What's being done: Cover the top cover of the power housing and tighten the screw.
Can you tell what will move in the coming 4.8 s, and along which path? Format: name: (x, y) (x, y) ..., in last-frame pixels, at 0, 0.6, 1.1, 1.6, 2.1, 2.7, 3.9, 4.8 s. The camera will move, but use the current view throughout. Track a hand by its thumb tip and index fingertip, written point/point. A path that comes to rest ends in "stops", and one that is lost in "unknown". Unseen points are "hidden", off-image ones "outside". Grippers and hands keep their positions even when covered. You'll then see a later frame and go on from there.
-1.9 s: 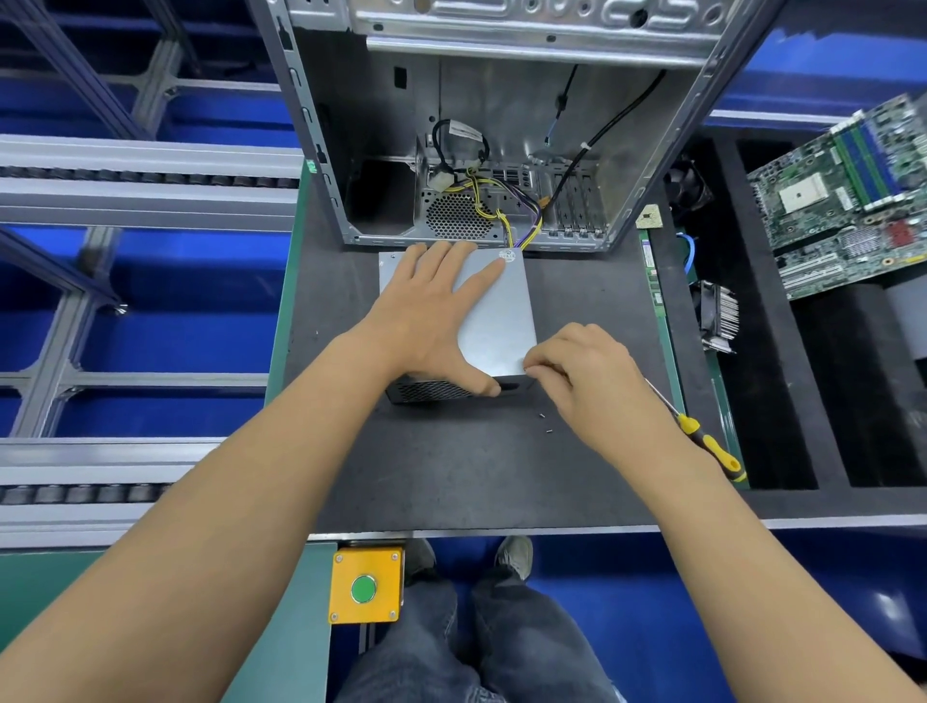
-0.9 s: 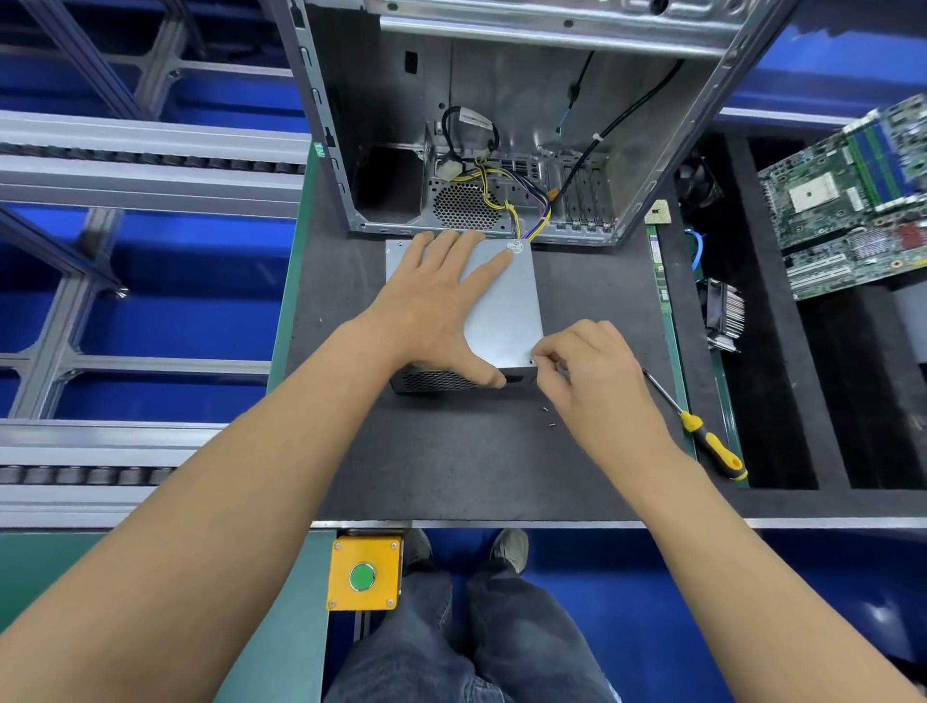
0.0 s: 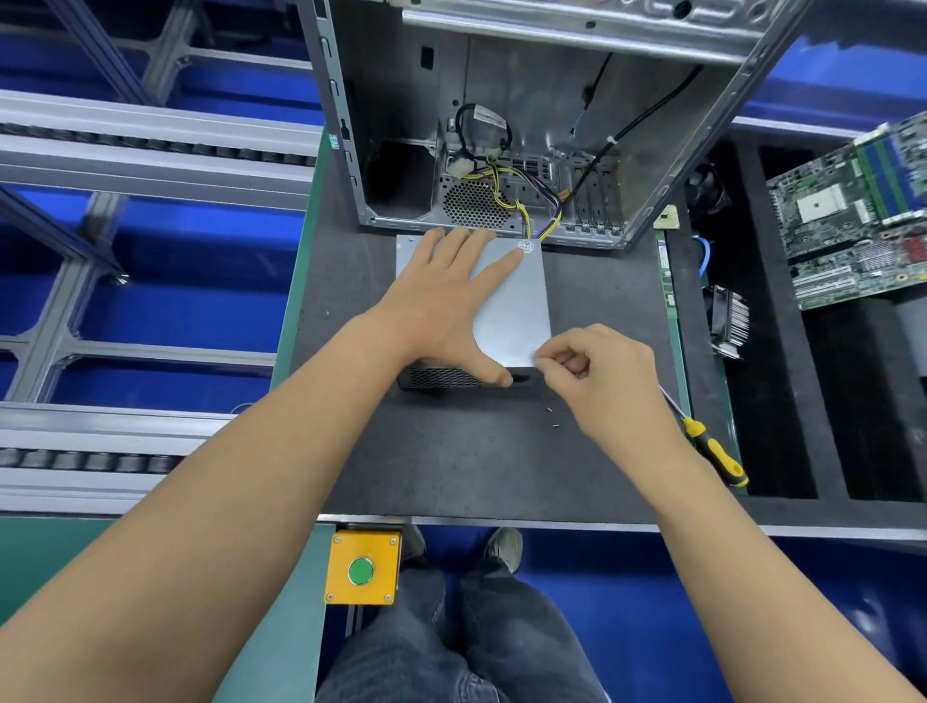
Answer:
small silver screw: (550, 409) (550, 409) (550, 413) (588, 269) (538, 235) (523, 244) (534, 244) hidden
small silver screw: (556, 425) (556, 425) (556, 425) (556, 425) (556, 425) (556, 425) (550, 414) (411, 234)
left hand: (512, 377)/(512, 246) (512, 381)/(513, 245) (501, 281)/(492, 231) (403, 253)/(399, 220) (414, 267)/(412, 225) (414, 266)/(409, 229) (411, 267)/(406, 232) (413, 269)/(413, 236)
right hand: (548, 366)/(538, 365) (543, 369)/(538, 357) (553, 430)/(556, 423) (587, 273)/(589, 264) (543, 240)/(535, 236) (531, 239)/(523, 243) (541, 422)/(545, 408) (413, 233)/(414, 234)

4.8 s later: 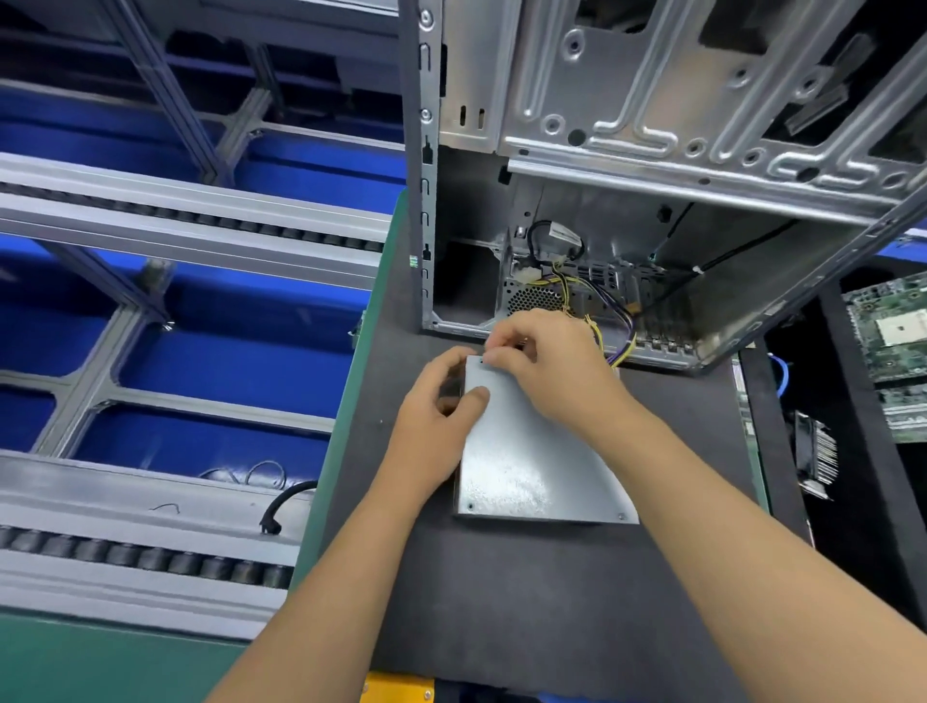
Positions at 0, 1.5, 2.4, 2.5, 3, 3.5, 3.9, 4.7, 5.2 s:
small silver screw: hidden hidden hidden hidden hidden (793, 434) (480, 510) (463, 508) (473, 500)
left hand: (480, 390)/(483, 356) (482, 389)/(482, 354) (494, 353)/(474, 316) (590, 355)/(589, 322) (754, 543)/(779, 534) (779, 486)/(795, 470) (401, 426)/(420, 424) (445, 504)/(456, 485) (466, 508)/(467, 493)
right hand: (485, 355)/(488, 359) (492, 349)/(485, 354) (875, 579)/(846, 562) (871, 592)/(845, 576) (835, 612)/(816, 591) (782, 432)/(825, 417) (483, 508)/(481, 482) (489, 514)/(472, 466) (772, 636)/(811, 613)

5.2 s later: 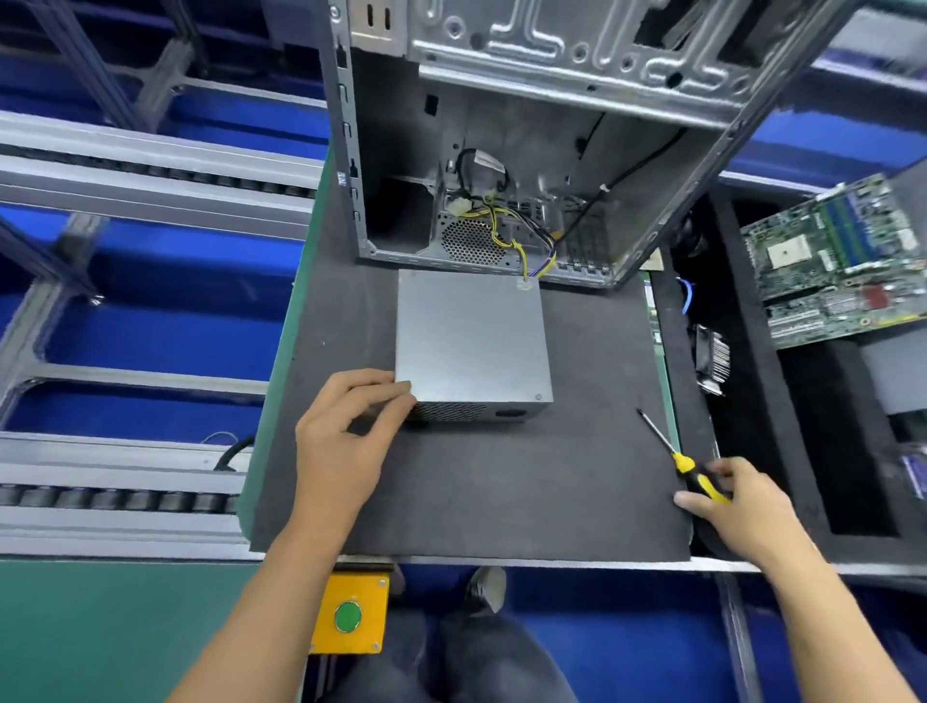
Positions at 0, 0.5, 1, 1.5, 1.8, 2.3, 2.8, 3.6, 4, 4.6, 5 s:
yellow and black screwdriver: (690, 468) (623, 350) (489, 340) (453, 338) (406, 356) (412, 353) (408, 363) (430, 361) (415, 375) (415, 360) (467, 356)
right hand: (672, 500)/(704, 481) (643, 348)/(644, 343) (504, 313)/(511, 336) (440, 334)/(458, 325) (357, 319)/(425, 285) (407, 338)/(409, 315) (434, 330)/(423, 326) (441, 336)/(475, 348) (420, 341)/(442, 335) (402, 331)/(451, 315) (456, 325)/(494, 357)

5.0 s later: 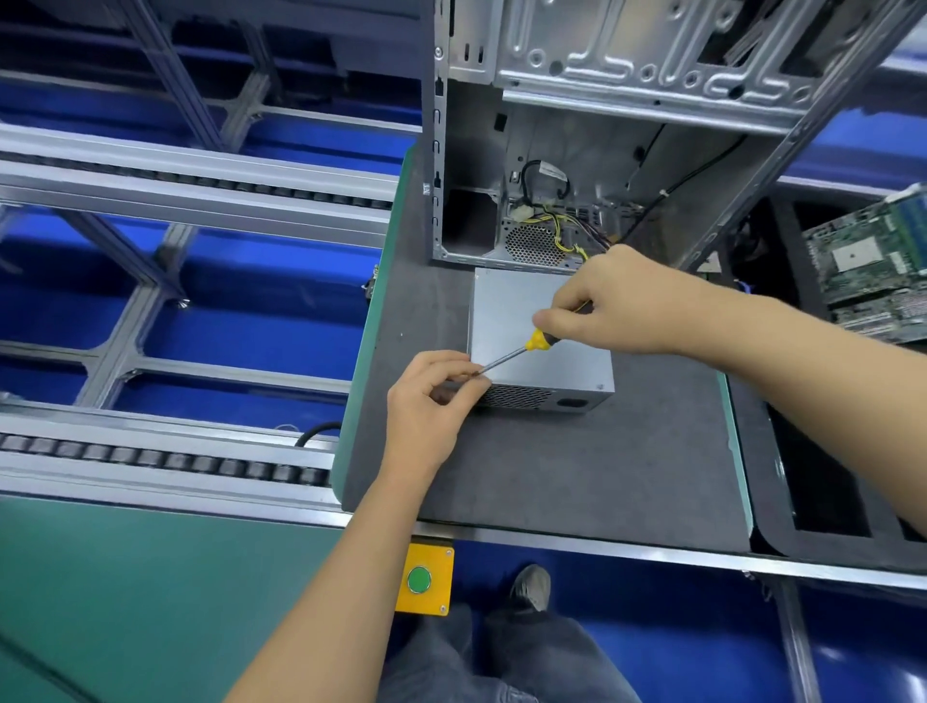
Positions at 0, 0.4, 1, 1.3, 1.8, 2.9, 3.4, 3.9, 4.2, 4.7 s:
yellow and black screwdriver: (540, 339) (566, 291) (606, 214) (574, 214) (560, 211) (532, 196) (541, 202) (543, 204) (544, 205) (511, 210)
left hand: (482, 380)/(480, 371) (470, 358)/(478, 358) (480, 271)/(487, 268) stops
right hand: (532, 311)/(563, 342) (561, 277)/(577, 287) (617, 186)/(611, 210) (580, 189)/(573, 203) (559, 193)/(556, 204) (509, 199)/(542, 204) (529, 190)/(540, 203) (527, 191)/(541, 204) (531, 191)/(545, 207) (513, 184)/(512, 186)

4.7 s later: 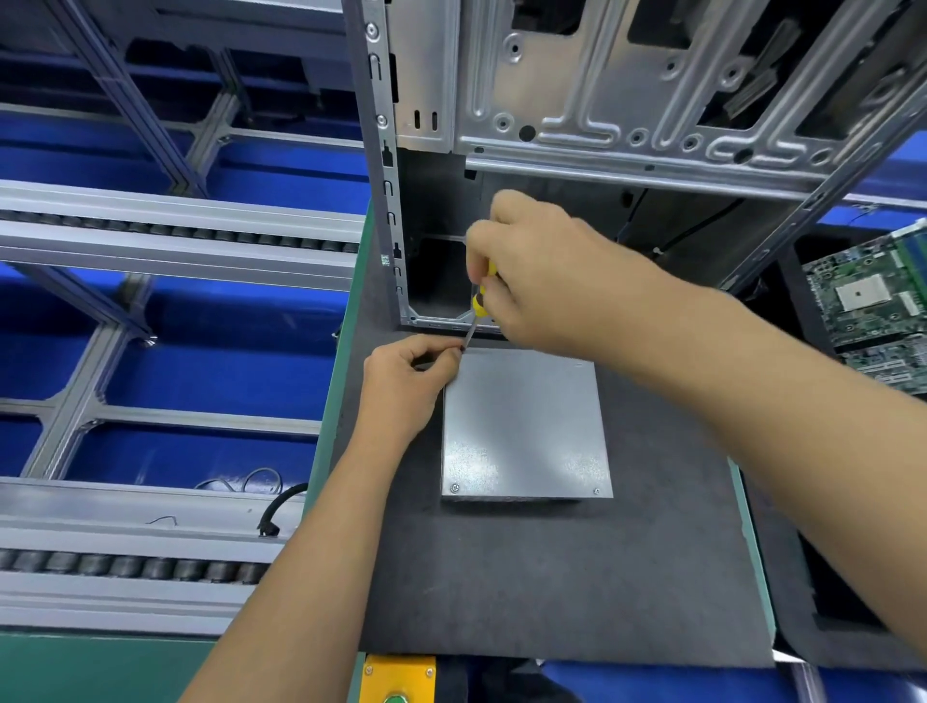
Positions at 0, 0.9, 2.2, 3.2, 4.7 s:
yellow and black screwdriver: (481, 302) (468, 331) (504, 297) (473, 302) (482, 312)
right hand: (482, 271)/(481, 271) (465, 305)/(482, 266) (488, 249)/(536, 269) (467, 292)/(466, 275) (448, 274)/(507, 267)

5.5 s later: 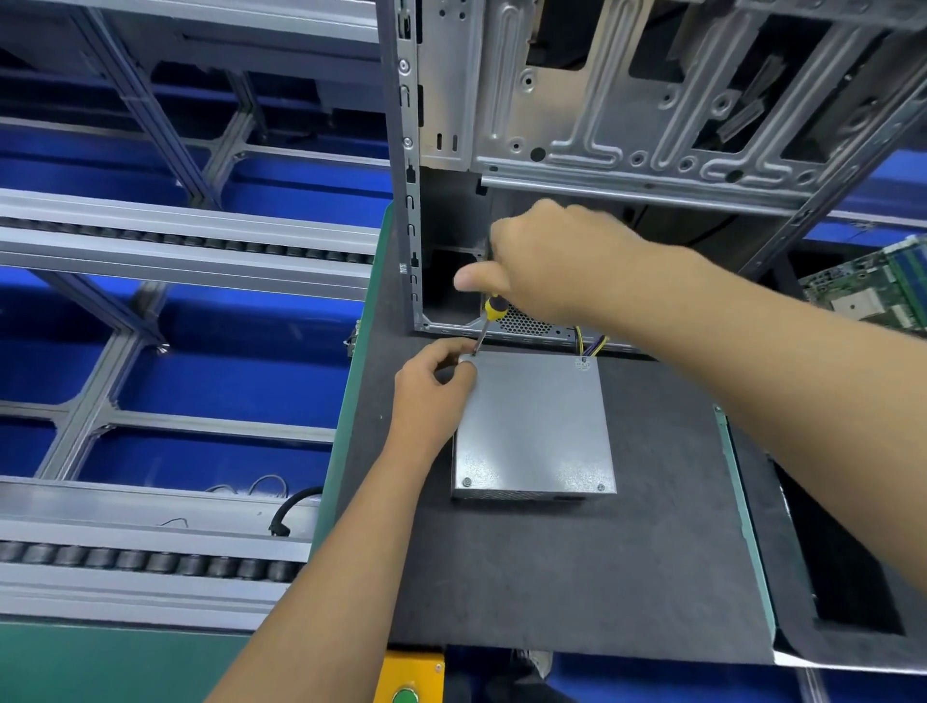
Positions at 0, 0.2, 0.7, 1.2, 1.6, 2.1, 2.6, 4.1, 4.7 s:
yellow and black screwdriver: (495, 306) (486, 309) (486, 299) (664, 276) (692, 307) (680, 320) (677, 322) (666, 304) (671, 303)
left hand: (465, 360)/(478, 344) (464, 360)/(478, 345) (474, 354)/(478, 347) (555, 349)/(553, 333) (575, 355)/(581, 358) (575, 357)/(585, 357) (574, 361)/(589, 365) (581, 358)/(587, 363) (574, 348)/(591, 355)
right hand: (462, 277)/(512, 261) (480, 289)/(482, 283) (465, 295)/(481, 279) (693, 224)/(716, 276) (736, 262)/(729, 305) (714, 277)/(711, 316) (709, 280)/(704, 320) (672, 261)/(694, 295) (679, 264)/(699, 294)

